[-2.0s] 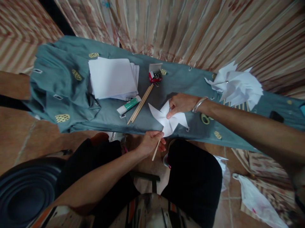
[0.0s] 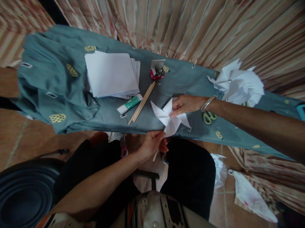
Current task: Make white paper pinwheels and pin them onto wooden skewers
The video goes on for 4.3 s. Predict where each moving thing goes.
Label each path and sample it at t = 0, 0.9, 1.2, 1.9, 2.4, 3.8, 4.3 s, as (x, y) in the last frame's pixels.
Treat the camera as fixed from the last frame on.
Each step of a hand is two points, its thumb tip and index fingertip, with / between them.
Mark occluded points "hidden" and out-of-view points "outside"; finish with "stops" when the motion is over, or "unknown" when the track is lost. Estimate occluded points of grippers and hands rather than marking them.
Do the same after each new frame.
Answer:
right hand: (171, 117)/(179, 115) (168, 117)/(177, 116) (168, 104)/(175, 112) (156, 105)/(156, 92) (154, 103)/(155, 90) (152, 103)/(155, 91) unknown

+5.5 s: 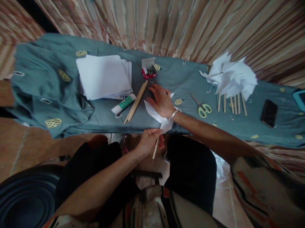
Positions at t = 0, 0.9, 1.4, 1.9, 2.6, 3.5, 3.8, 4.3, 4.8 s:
white paper pinwheel on wooden skewer: (163, 116) (166, 110) (169, 85) (184, 87) (206, 87) (206, 72) (207, 70) (206, 73) (204, 70)
left hand: (165, 129)/(163, 139) (166, 126)/(162, 135) (171, 109)/(166, 117) (183, 109)/(176, 119) (191, 121)/(184, 120) (184, 110)/(182, 108) (182, 111)/(181, 107) (181, 112)/(180, 108) (179, 111)/(179, 107)
right hand: (147, 99)/(147, 89) (162, 82)/(157, 77) (184, 97)/(178, 96) (189, 93)/(181, 96) (209, 86)/(205, 84) (208, 90)/(203, 92) (207, 91)/(199, 94) (222, 86)/(222, 84) (211, 91)/(209, 89)

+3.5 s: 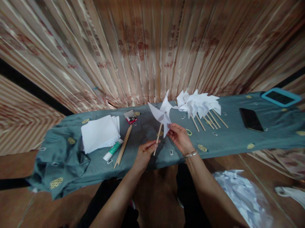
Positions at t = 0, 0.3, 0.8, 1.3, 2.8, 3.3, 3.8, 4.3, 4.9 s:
right hand: (168, 125)/(169, 126) (164, 128)/(164, 129) (178, 120)/(180, 117) (171, 125)/(172, 122) (169, 125)/(170, 124) (162, 130)/(163, 128) (176, 121)/(177, 120) (173, 121)/(177, 117) (168, 125)/(169, 122)

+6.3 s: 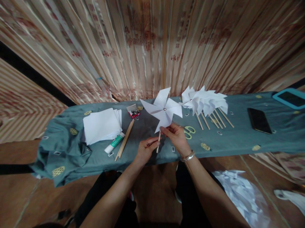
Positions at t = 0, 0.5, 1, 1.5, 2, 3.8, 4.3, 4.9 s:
white paper pinwheel on wooden skewer: (164, 110) (163, 108) (181, 93) (186, 98) (186, 100) stops
square sheet of white paper: (101, 125) (101, 125) (101, 125) (101, 125) (101, 125) (100, 127) (101, 128) (106, 115)
right hand: (160, 128)/(162, 130) (158, 132)/(158, 132) (180, 116)/(180, 117) (190, 114)/(190, 114) (190, 115)/(192, 115) (105, 141)/(103, 134) (107, 139)/(108, 140) (114, 122)/(115, 124)

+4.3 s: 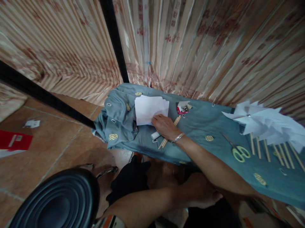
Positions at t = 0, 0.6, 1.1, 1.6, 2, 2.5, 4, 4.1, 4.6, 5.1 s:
square sheet of white paper: (150, 110) (165, 100) (218, 123) (242, 128) (214, 141) (204, 137) (195, 135) stops
right hand: (155, 123)/(153, 124) (175, 110)/(174, 113) (235, 139)/(233, 137) (239, 152)/(230, 144) (211, 159)/(210, 143) (210, 142)/(208, 136) (203, 134)/(202, 129) stops

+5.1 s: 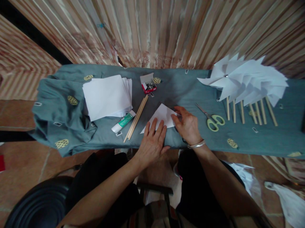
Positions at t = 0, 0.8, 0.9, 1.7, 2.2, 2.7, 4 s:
square sheet of white paper: (161, 118) (162, 118) (163, 118) (164, 118) (164, 119) (164, 118) (182, 113)
left hand: (169, 147)/(166, 127) (169, 147)/(165, 128) (167, 147)/(164, 128) (150, 148)/(153, 132) (150, 151)/(150, 135) (149, 151)/(151, 135) (176, 139)/(188, 129)
right hand: (173, 114)/(173, 108) (176, 123)/(182, 109) (180, 121)/(186, 108) (191, 121)/(188, 110) (193, 120)/(186, 111) (186, 120)/(183, 118) (185, 139)/(179, 138)

